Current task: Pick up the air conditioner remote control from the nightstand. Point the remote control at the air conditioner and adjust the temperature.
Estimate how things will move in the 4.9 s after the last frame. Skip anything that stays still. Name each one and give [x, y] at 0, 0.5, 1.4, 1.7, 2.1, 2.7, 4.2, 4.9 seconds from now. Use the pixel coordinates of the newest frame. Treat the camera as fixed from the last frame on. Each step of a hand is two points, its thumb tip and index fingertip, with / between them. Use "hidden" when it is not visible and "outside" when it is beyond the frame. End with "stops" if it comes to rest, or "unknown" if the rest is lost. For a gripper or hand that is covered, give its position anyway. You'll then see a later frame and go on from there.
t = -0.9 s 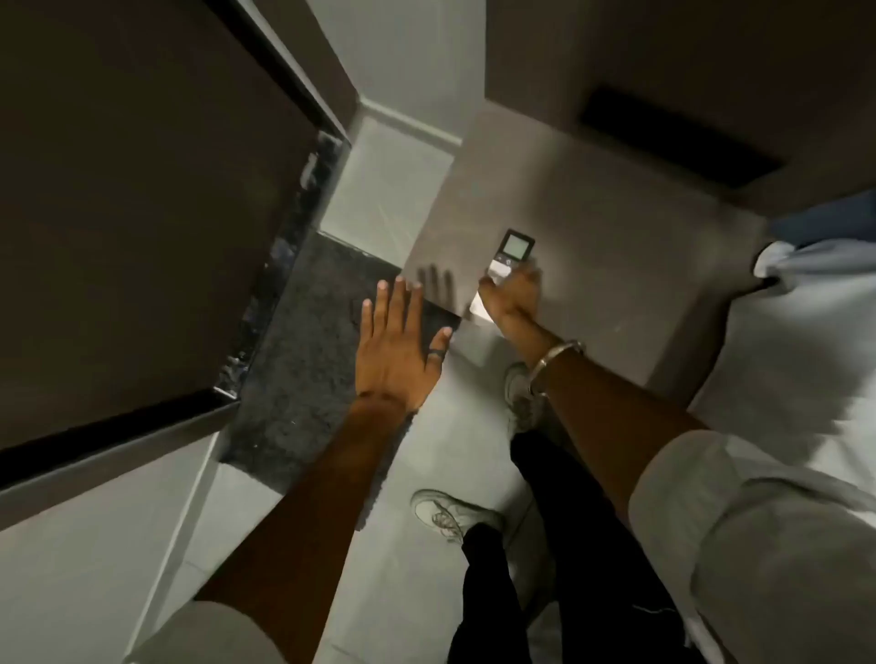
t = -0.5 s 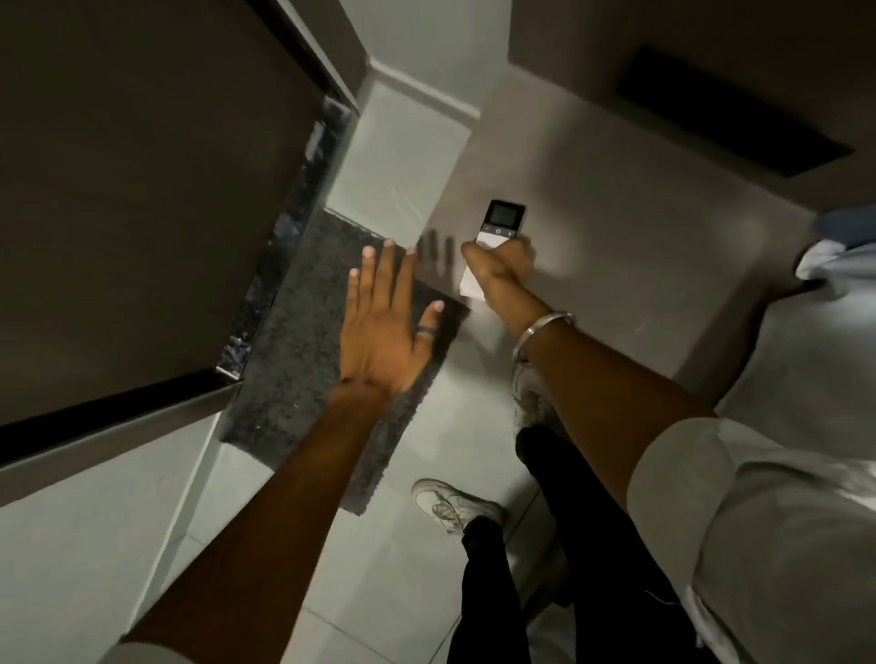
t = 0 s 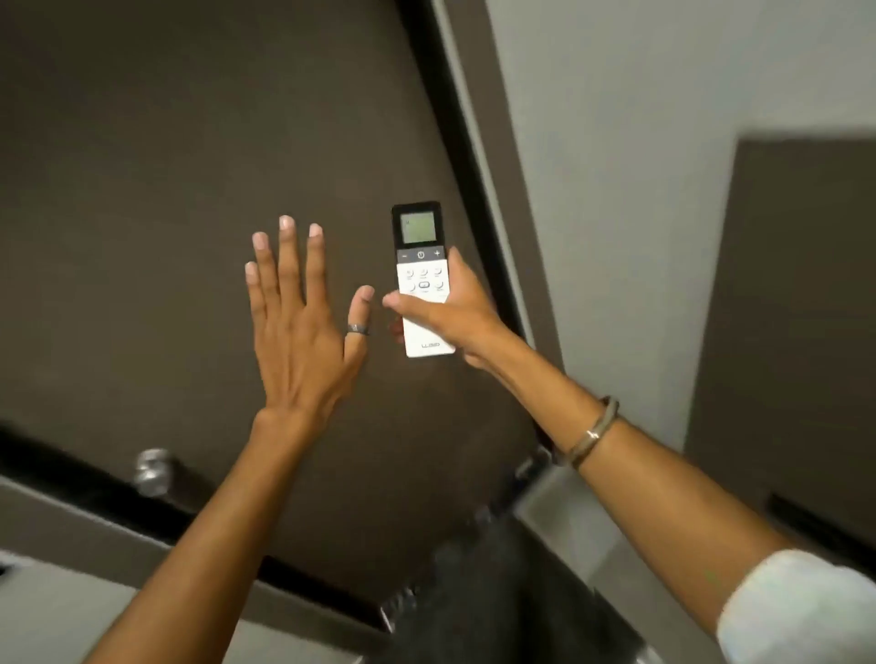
white and black remote control: [423, 279] outside hidden hidden hidden hidden hidden hidden

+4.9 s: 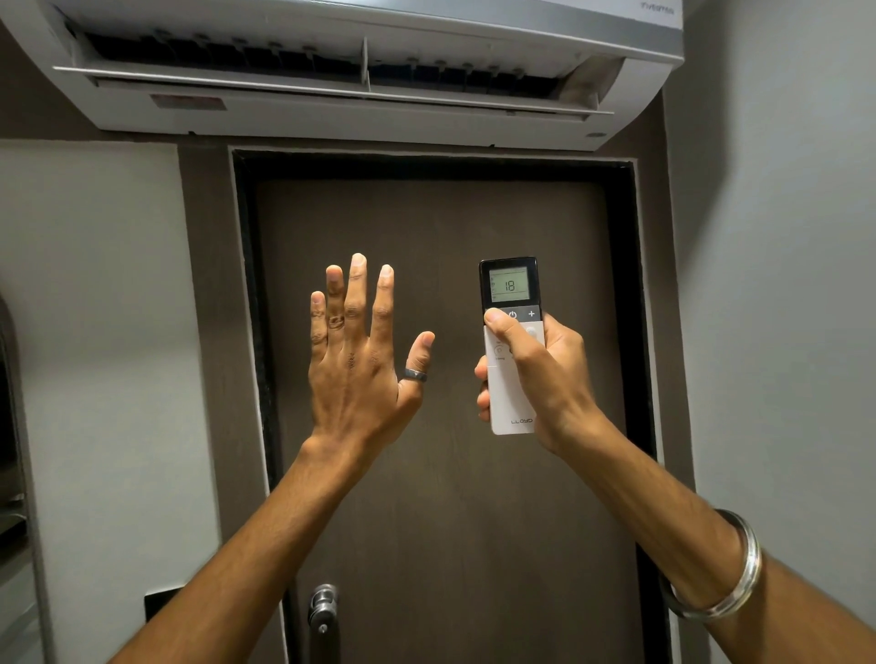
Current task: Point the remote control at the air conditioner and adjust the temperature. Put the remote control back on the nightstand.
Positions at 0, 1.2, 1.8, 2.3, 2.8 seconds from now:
white and black remote control: [513, 345] [516, 341] [531, 348] outside outside
left hand: [422, 331]/[376, 266] [425, 326]/[378, 260] [447, 332]/[401, 265] outside outside
right hand: [490, 310]/[495, 328] [493, 308]/[498, 325] [496, 320]/[507, 329] outside outside

